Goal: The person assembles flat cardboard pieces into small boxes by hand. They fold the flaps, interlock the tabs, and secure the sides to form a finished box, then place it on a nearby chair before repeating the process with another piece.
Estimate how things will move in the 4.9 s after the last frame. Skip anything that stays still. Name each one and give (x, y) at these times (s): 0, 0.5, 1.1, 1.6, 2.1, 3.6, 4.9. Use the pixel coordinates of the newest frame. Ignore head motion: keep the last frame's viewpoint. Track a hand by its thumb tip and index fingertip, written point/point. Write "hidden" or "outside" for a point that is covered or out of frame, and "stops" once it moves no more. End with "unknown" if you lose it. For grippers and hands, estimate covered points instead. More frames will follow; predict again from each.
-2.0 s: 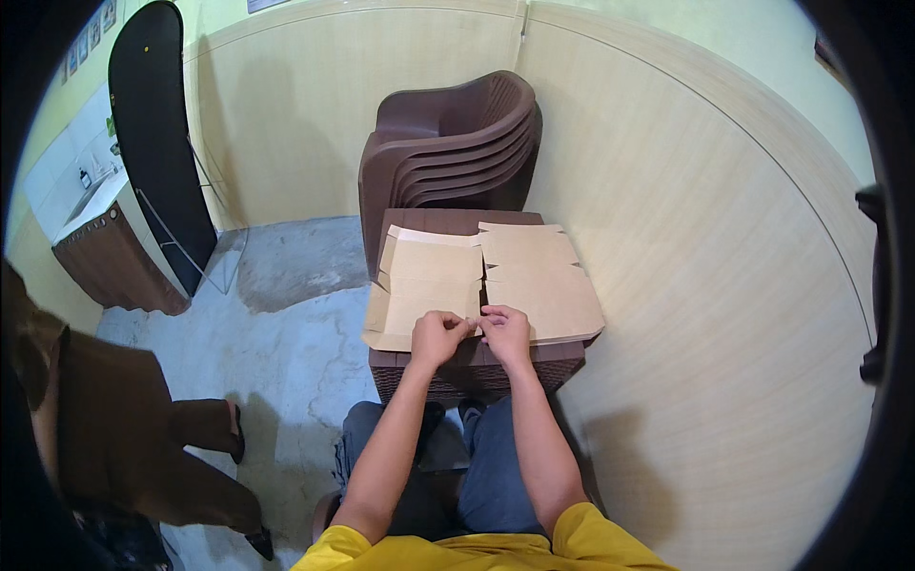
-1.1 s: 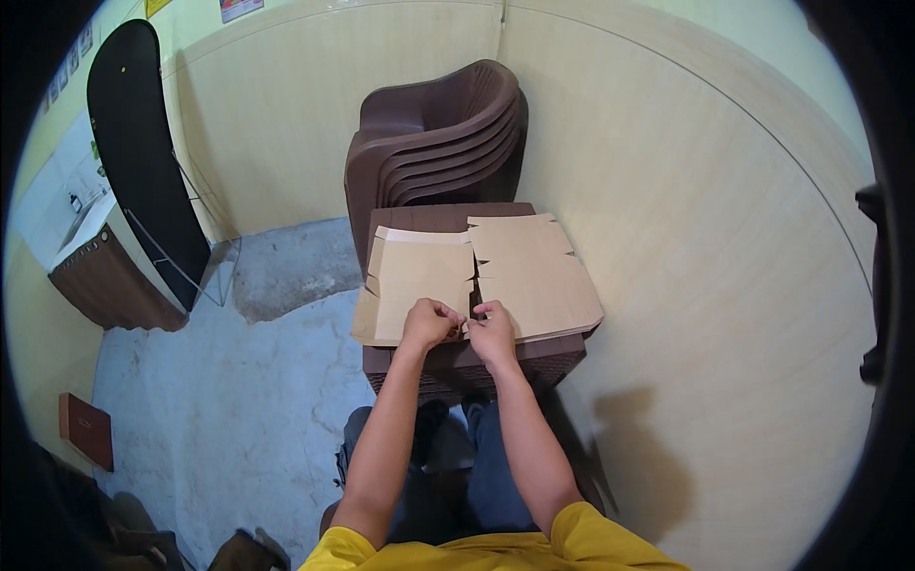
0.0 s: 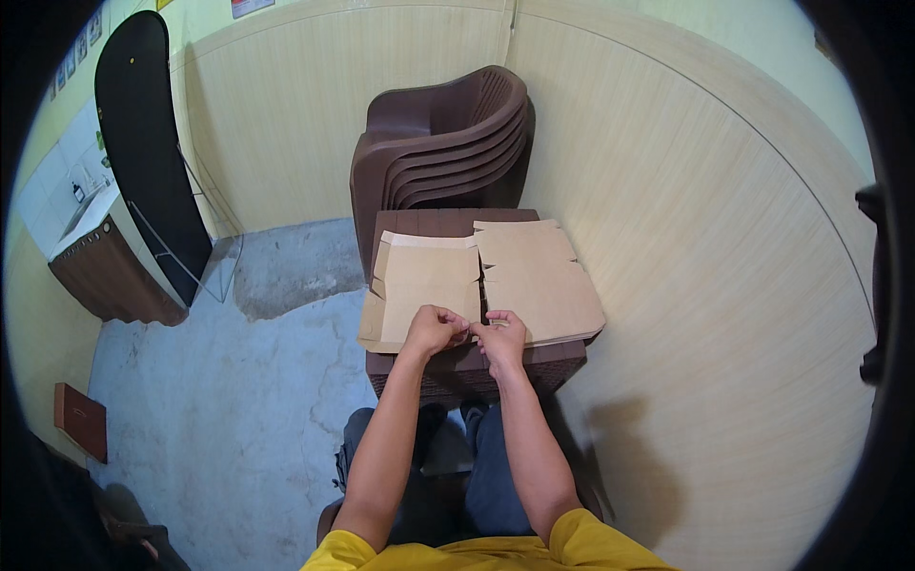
brown cardboard box blank: (425, 287) (424, 289) (425, 288) (423, 289) (423, 289) (390, 310) (386, 318)
left hand: (468, 323)/(464, 326) (465, 327)/(463, 328) (465, 327)/(465, 327) (469, 324)/(469, 328) (457, 326)/(459, 323) (437, 347)/(435, 342) (445, 358)/(448, 352)
right hand: (468, 324)/(486, 315) (467, 328)/(484, 316) (474, 327)/(485, 316) (477, 322)/(486, 316) (467, 331)/(479, 322) (462, 354)/(463, 343) (464, 345)/(456, 336)

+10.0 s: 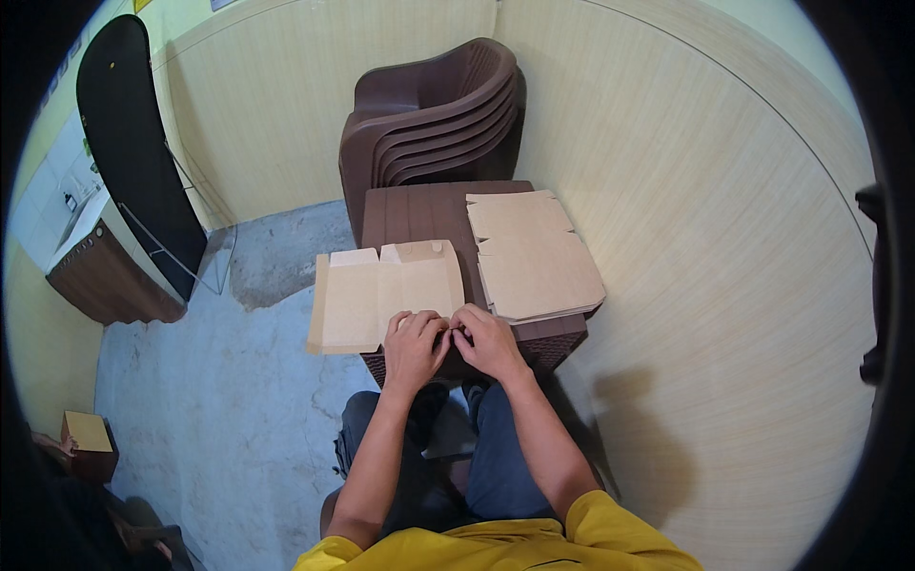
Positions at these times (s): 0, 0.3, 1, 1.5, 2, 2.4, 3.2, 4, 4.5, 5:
brown cardboard box blank: (385, 295) (385, 295) (402, 295) (404, 294) (409, 284) (417, 277) (435, 276) (430, 280) (451, 291) (451, 295)
left hand: (448, 333)/(444, 325) (445, 333)/(443, 328) (436, 337)/(426, 330) (410, 341)/(409, 333) (419, 329)/(424, 325) (438, 318)/(442, 303) (425, 330)/(407, 307) (387, 318)/(384, 305) (395, 319)/(393, 307) (391, 321)/(382, 307)
right hand: (455, 332)/(457, 322) (456, 332)/(457, 324) (448, 332)/(447, 319) (447, 332)/(444, 326) (448, 339)/(442, 334) (450, 334)/(446, 326) (437, 331)/(436, 328) (389, 309)/(391, 305) (404, 310)/(403, 317) (406, 323)/(403, 325)

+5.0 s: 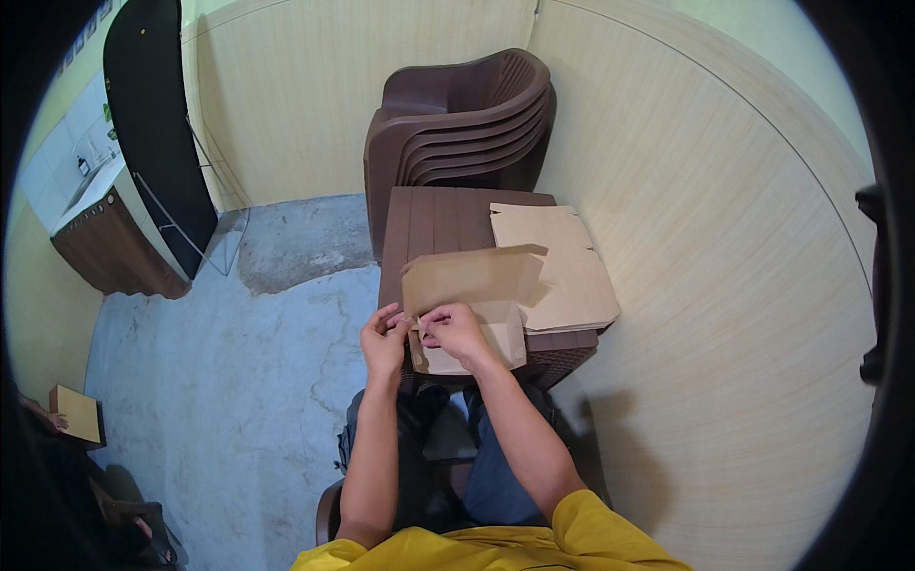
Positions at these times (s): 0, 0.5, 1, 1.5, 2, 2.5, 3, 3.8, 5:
left hand: (406, 320)/(398, 305) (407, 319)/(402, 302) (405, 317)/(400, 304) (412, 322)/(411, 313) stops
right hand: (422, 323)/(418, 324) (416, 328)/(416, 326) (422, 330)/(421, 322) (422, 327)/(418, 321) (421, 328)/(418, 325) (420, 323)/(424, 328) (419, 325)/(426, 322) (420, 337)/(420, 330) (425, 344)/(425, 331)

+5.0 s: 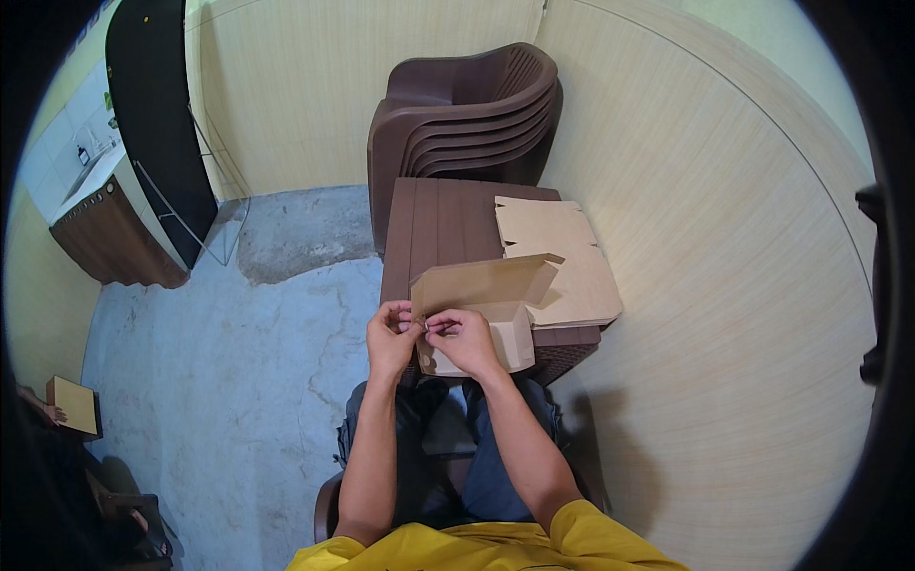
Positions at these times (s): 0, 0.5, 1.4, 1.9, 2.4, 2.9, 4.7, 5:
brown cardboard box blank: (479, 305) (479, 305) (482, 305) (473, 303) (462, 298) (454, 295) (462, 284) (465, 281)
left hand: (420, 324)/(412, 306) (427, 327)/(413, 310) (426, 327)/(419, 317) (425, 345)/(408, 339) (416, 348)/(403, 334) (407, 325)/(390, 332) (460, 347)/(460, 341) (459, 348)/(461, 338)
right hand: (427, 336)/(427, 324) (428, 324)/(429, 321) (430, 322)/(436, 319) (472, 328)/(476, 324) (509, 319)/(516, 308) (505, 315)/(509, 312) (482, 341)/(489, 332) (485, 333)/(492, 325)

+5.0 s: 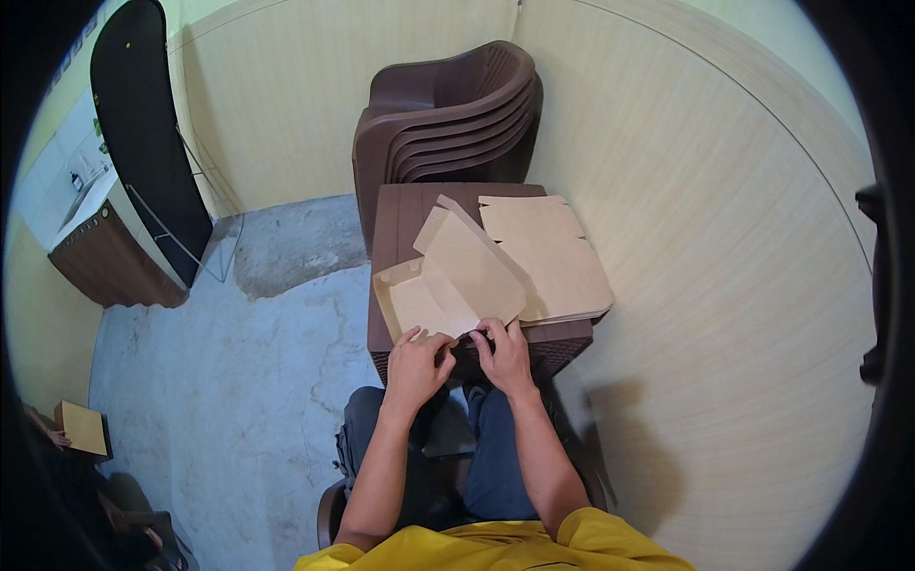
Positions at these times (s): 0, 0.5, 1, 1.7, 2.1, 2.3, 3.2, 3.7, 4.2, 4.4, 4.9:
brown cardboard box blank: (450, 283) (448, 282) (435, 284) (426, 286) stops
left hand: (449, 350)/(450, 340) (452, 350)/(451, 343) (451, 347)/(449, 344) (457, 346)/(453, 338) (447, 330)/(448, 325) (446, 329)/(447, 325) (450, 331)/(447, 326) (456, 348)/(455, 331) (455, 343)/(457, 324) (455, 345)/(457, 327) (459, 337)/(452, 335)

